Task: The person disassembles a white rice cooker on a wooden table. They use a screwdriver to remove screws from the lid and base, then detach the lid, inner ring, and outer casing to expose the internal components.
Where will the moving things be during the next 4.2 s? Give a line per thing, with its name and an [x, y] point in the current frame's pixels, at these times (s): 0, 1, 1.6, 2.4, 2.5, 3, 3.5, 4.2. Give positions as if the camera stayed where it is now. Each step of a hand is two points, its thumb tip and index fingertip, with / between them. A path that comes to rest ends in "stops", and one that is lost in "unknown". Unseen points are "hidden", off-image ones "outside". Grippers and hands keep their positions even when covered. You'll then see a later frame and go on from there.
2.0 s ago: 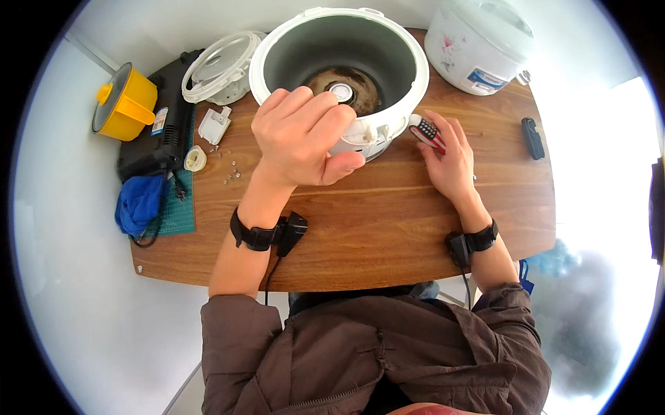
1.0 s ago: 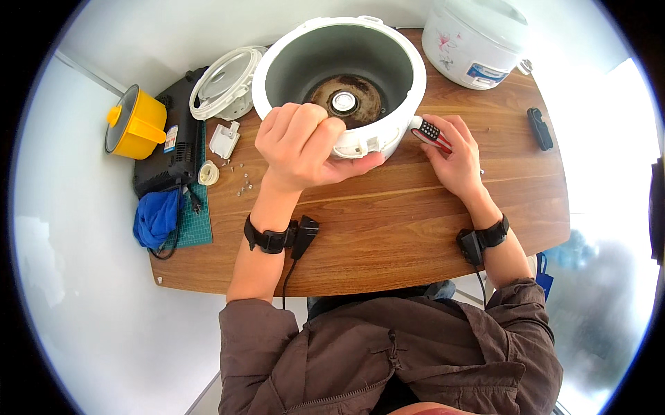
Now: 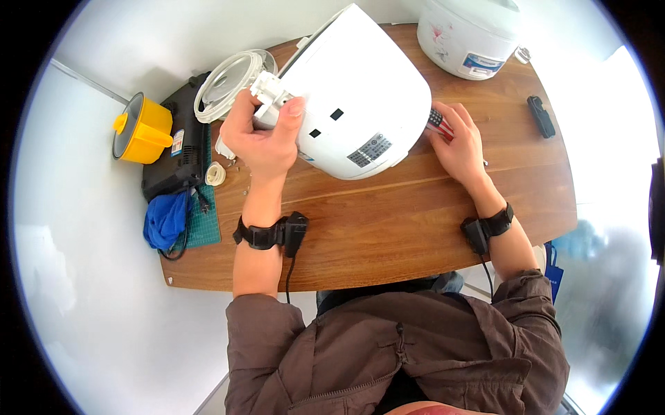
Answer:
white floral rice cooker body: [351, 95] [335, 93] [324, 100] [322, 103] [322, 104] hidden hidden hidden
American flag handle screwdriver: [443, 127] [440, 126] [446, 125] [451, 139] [451, 140] [450, 140] [480, 144] [479, 127]
left hand: [303, 98]/[280, 100] [241, 87]/[264, 71] [226, 105]/[260, 73] [222, 108]/[264, 77] [221, 107]/[265, 77] unknown
right hand: [431, 131]/[430, 104] [432, 132]/[432, 105] [434, 128]/[435, 98] [432, 138]/[438, 114] [433, 138]/[439, 114] [430, 138]/[438, 114] [448, 126]/[470, 120] [519, 144]/[492, 108]

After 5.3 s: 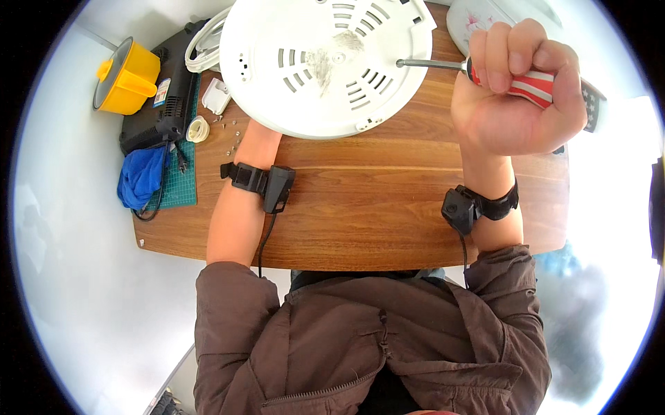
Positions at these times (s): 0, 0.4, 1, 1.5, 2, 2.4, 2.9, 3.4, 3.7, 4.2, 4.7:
American flag handle screwdriver: [522, 83] [523, 69] [491, 44] [532, 95] [520, 102] [523, 53] [484, 44] [550, 53] [539, 49] [546, 53] [565, 58]
right hand: [573, 75]/[541, 82] [573, 40]/[548, 42] [520, 8]/[503, 26] [582, 89]/[554, 84] [577, 109]/[533, 87] [553, 18]/[534, 45] outside/[490, 35] [575, 17]/[567, 38] [566, 15]/[555, 37] [587, 22]/[570, 34] unknown

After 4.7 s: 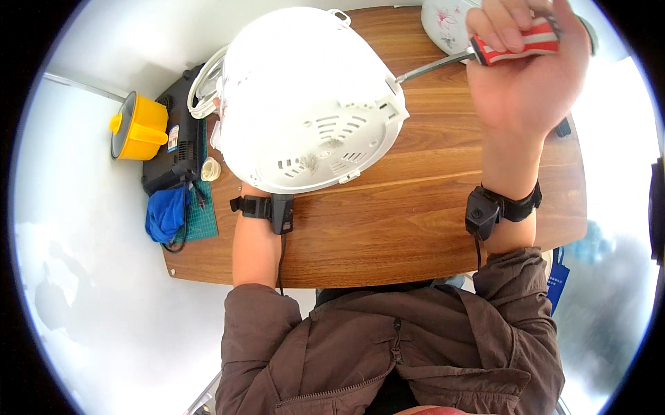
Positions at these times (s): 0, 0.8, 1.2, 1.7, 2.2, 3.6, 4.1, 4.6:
white floral rice cooker body: hidden hidden [323, 105] [310, 108] [330, 108] [335, 109] [338, 111] [357, 109]
American flag handle screwdriver: [526, 39] [495, 32] [487, 46] [486, 55] [493, 42] [539, 68] [540, 59] [563, 72]
right hand: [568, 2]/[547, 14] outside outside outside outside unknown

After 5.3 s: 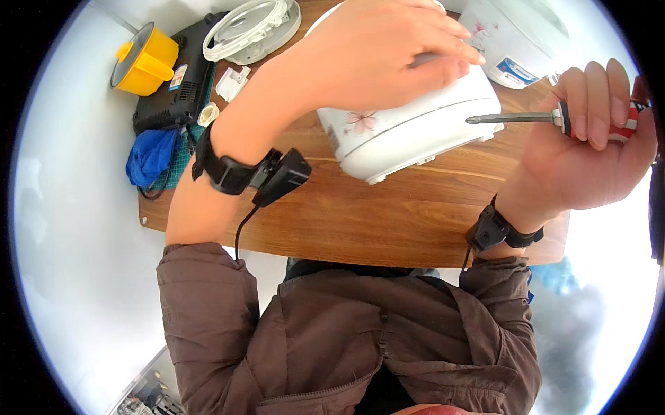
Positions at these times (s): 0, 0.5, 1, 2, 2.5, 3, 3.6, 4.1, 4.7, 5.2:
white floral rice cooker body: [400, 95] [425, 94] [402, 89] [389, 64] [397, 61] [403, 66] [409, 73] [408, 63] [410, 67] [395, 70]
American flag handle screwdriver: [611, 122] [612, 138] [609, 140] [589, 130] [580, 163] [570, 179] [543, 197] [589, 170] [429, 220] [440, 191]
left hand: [463, 65]/[478, 54] [489, 46]/[457, 46] [471, 10]/[429, 16] [466, 6]/[427, 15] [475, 0]/[439, 8] outside/[436, 2] outside/[443, 8] [477, 3]/[435, 12] [483, 7]/[443, 17] [467, 7]/[430, 10]

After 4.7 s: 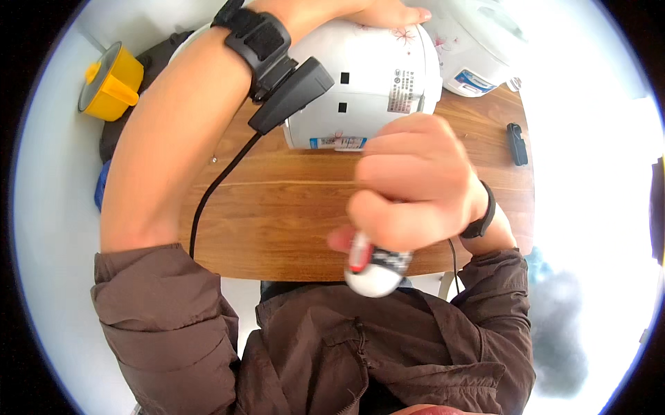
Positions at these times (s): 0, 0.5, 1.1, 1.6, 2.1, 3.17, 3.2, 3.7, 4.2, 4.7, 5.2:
white floral rice cooker body: [359, 83] [345, 88] [326, 88] [317, 86] [328, 87] [325, 88] [323, 87] [318, 90] [327, 101] [337, 117] [340, 124]
American flag handle screwdriver: [387, 223] [397, 199] [412, 167] [427, 160] stops
gray handle flathead screwdriver: hidden hidden hidden hidden hidden [409, 53] [408, 54] [413, 50] [483, 52] [490, 22] [456, 44]
left hand: [429, 17]/[390, 31] [413, 19]/[377, 26] [392, 15]/[363, 31] [379, 18]/[361, 31] [384, 16]/[363, 30] [382, 13]/[356, 27] [382, 14]/[356, 27] [366, 10]/[354, 22] [367, 18]/[360, 26] [378, 44]/[373, 38] [390, 59]/[374, 55]
right hand: [343, 214]/[370, 204] [377, 227]/[380, 203] [391, 199]/[388, 166] [398, 58]/[395, 52] [393, 28]/[393, 30] [416, 28]/[413, 24] [415, 31]/[412, 27] [410, 45]/[408, 45] [484, 70]/[474, 46] [499, 46]/[488, 0] [488, 80]/[481, 24]

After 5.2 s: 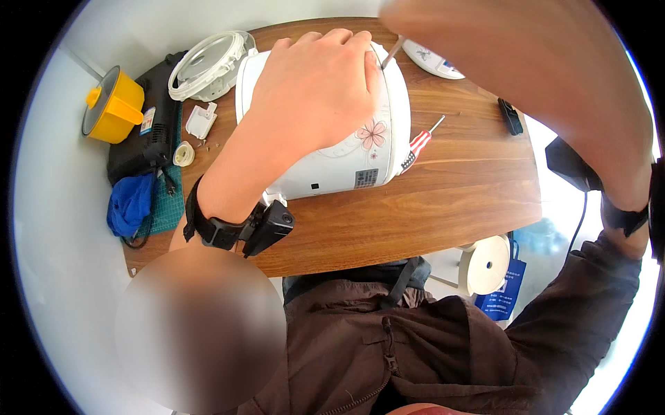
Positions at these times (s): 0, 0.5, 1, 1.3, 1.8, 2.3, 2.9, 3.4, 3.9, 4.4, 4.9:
white floral rice cooker body: [326, 122] [326, 127] [321, 123] [326, 143] [341, 100] [324, 114] [324, 125] [328, 118] [359, 83] [329, 116] [321, 118]
gray handle flathead screwdriver: [403, 39] [389, 18] outside [337, 36] [316, 79] outside [500, 63] [413, 41] [428, 24] [447, 6] hidden
left hand: [362, 58]/[350, 57] [370, 63]/[370, 54] [376, 43]/[373, 52] [371, 98]/[355, 56] [382, 115]/[365, 42] [383, 114]/[364, 36] [379, 135]/[361, 42] [387, 126]/[365, 41] [375, 101]/[361, 23] [385, 112]/[362, 42] [361, 108]/[358, 36]
right hand: [438, 65]/[423, 16] [370, 64]/[360, 11] unknown

